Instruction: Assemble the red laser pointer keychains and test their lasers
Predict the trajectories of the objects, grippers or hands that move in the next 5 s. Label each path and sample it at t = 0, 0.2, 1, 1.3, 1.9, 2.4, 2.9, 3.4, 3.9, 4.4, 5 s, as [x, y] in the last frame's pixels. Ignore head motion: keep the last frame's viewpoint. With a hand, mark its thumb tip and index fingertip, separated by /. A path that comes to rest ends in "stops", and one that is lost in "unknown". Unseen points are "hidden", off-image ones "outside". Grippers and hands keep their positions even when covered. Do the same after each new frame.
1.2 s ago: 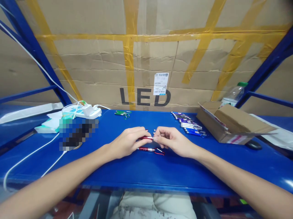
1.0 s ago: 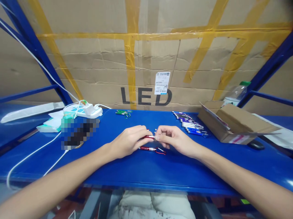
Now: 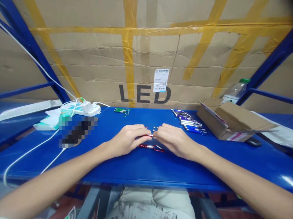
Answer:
red laser pointer: [146, 136] [147, 137] [147, 130] [147, 129] [146, 130] [145, 132] [142, 129] [141, 127] [143, 127] [145, 130] [145, 133]
red carabiner clip: hidden hidden hidden hidden hidden hidden [164, 132] [162, 134] [156, 128] [154, 130] [154, 132]
left hand: [151, 138]/[153, 137] [150, 139]/[153, 137] [150, 134]/[152, 129] [149, 132]/[152, 128] [150, 133]/[151, 129] [151, 133]/[145, 132] [148, 131]/[149, 128] [146, 127]/[148, 125] [147, 128]/[150, 126] [148, 131]/[151, 131] [150, 134]/[153, 133]
right hand: [157, 138]/[157, 143] [154, 137]/[156, 141] [158, 132]/[155, 135] [158, 132]/[155, 132] [155, 130]/[158, 137] [156, 128]/[154, 130] [164, 125]/[165, 127] [165, 137]/[166, 139] [159, 129]/[160, 132] [155, 131]/[149, 132] [156, 134]/[149, 133]

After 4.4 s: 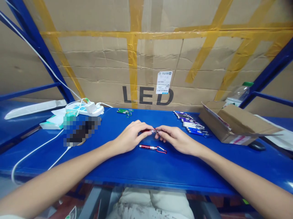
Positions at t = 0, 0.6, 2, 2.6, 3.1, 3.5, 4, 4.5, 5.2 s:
red laser pointer: [147, 131] [148, 133] [150, 129] [147, 135] [149, 141] stops
red laser pointer: hidden hidden hidden hidden [147, 129] [147, 129] [144, 132] [147, 128] [151, 135]
red carabiner clip: [157, 131] [157, 133] [158, 130] [158, 138] [159, 142] stops
left hand: [151, 132]/[154, 132] [153, 135]/[156, 134] [152, 131]/[154, 130] [151, 137]/[151, 136] [152, 140]/[153, 140] [146, 130]/[150, 128] [146, 133]/[147, 131] [151, 133]/[150, 131] [154, 138]/[155, 136]
right hand: [158, 132]/[152, 133] [159, 135]/[152, 134] [159, 132]/[154, 135] [162, 133]/[157, 136] [162, 139]/[162, 142] [161, 135]/[153, 132] [162, 134]/[158, 134] [162, 132]/[162, 134] [157, 137]/[160, 136]

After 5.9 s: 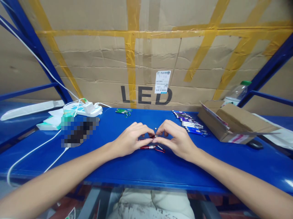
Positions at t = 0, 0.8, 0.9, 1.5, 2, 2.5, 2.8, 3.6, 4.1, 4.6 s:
red laser pointer: [151, 136] [150, 132] [149, 129] [149, 131] [148, 132] [151, 135] [150, 138] [148, 138] [150, 131] [148, 128]
left hand: [153, 139]/[153, 136] [150, 134]/[152, 131] [150, 133]/[151, 130] [151, 132]/[149, 128] [152, 133]/[150, 129] [153, 139]/[153, 135] [155, 142]/[155, 139] [154, 141]/[154, 138] [151, 133]/[153, 130] [149, 131]/[151, 129]
right hand: [154, 140]/[157, 137] [162, 126]/[156, 124] [161, 129]/[155, 124] [159, 134]/[154, 134] [159, 132]/[160, 134] [156, 132]/[157, 132] [154, 135]/[155, 136] [152, 140]/[160, 140] [162, 126]/[158, 126] [161, 133]/[161, 135]

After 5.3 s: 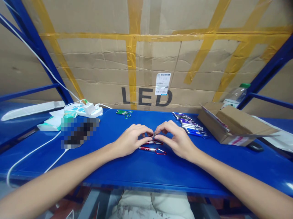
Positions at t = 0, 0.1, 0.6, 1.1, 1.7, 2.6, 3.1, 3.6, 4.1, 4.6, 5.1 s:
red laser pointer: [151, 135] [151, 135] [150, 132] [147, 129] [148, 131] [147, 134] [149, 135] [150, 137] [147, 133] stops
silver end cap: hidden hidden hidden hidden [158, 129] [155, 135] [155, 136] [155, 139] [154, 134] [155, 136] [155, 134]
left hand: [152, 138]/[153, 136] [152, 138]/[153, 136] [151, 136]/[152, 134] [148, 132]/[149, 130] [150, 134]/[151, 132] [151, 136]/[152, 135] [150, 137]/[151, 136] [151, 139]/[154, 138] [151, 135]/[152, 134] stops
right hand: [156, 135]/[157, 136] [156, 136]/[157, 136] [162, 128]/[160, 131] [165, 131]/[165, 132] [161, 129]/[160, 131] [157, 136]/[156, 137] [156, 136]/[156, 140] [155, 139]/[158, 142] [156, 133]/[157, 137] [154, 134]/[157, 141] [157, 134]/[157, 138]

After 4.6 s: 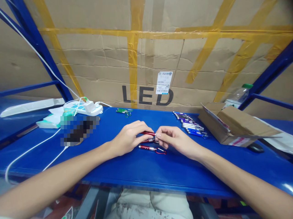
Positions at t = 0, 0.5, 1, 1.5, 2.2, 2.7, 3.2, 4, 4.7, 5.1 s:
red laser pointer: [149, 134] [148, 132] [149, 133] [149, 135] [147, 134] [147, 133] [143, 128] [144, 129] [145, 130] [147, 132]
red carabiner clip: hidden hidden hidden hidden hidden hidden [161, 133] [161, 127] [158, 129] [156, 131]
silver end cap: [155, 135] [155, 133] [155, 135] [156, 137] [154, 135] [154, 134] [151, 128] [152, 128] [153, 130] [154, 132]
left hand: [152, 136]/[153, 134] [151, 134]/[152, 133] [152, 136]/[153, 134] [152, 139]/[154, 136] [151, 136]/[152, 134] [152, 135]/[152, 134] [149, 129]/[149, 129] [150, 130]/[150, 130] [151, 131]/[151, 131] [152, 135]/[153, 133]
right hand: [155, 133]/[157, 141] [157, 134]/[157, 137] [156, 134]/[159, 141] [155, 133]/[159, 143] [156, 135]/[157, 141] [157, 132]/[160, 142] [162, 134]/[164, 136] [164, 127]/[158, 124] [158, 131]/[155, 130] [156, 134]/[152, 137]

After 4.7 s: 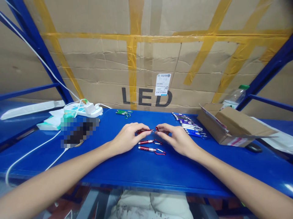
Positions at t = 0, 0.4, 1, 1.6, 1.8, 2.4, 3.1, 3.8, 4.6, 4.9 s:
red laser pointer: [145, 131] [146, 133] [146, 133] [146, 132] [146, 129] [146, 136] [146, 137] stops
red carabiner clip: [157, 130] [155, 132] [155, 132] [155, 132] [155, 131] [157, 136] hidden hidden hidden hidden
left hand: [150, 132]/[150, 132] [152, 136]/[152, 134] [152, 136]/[150, 133] [152, 135]/[150, 132] [150, 130]/[149, 129] [146, 136]/[145, 136] [146, 135]/[146, 135] [146, 135]/[147, 136] stops
right hand: [157, 132]/[154, 131] [155, 135]/[152, 138] [157, 134]/[153, 137] [157, 135]/[152, 136] [158, 135]/[152, 131] [158, 135]/[153, 134] [155, 144]/[149, 143] [155, 143]/[150, 143] [154, 144]/[154, 145] [154, 145]/[155, 146]

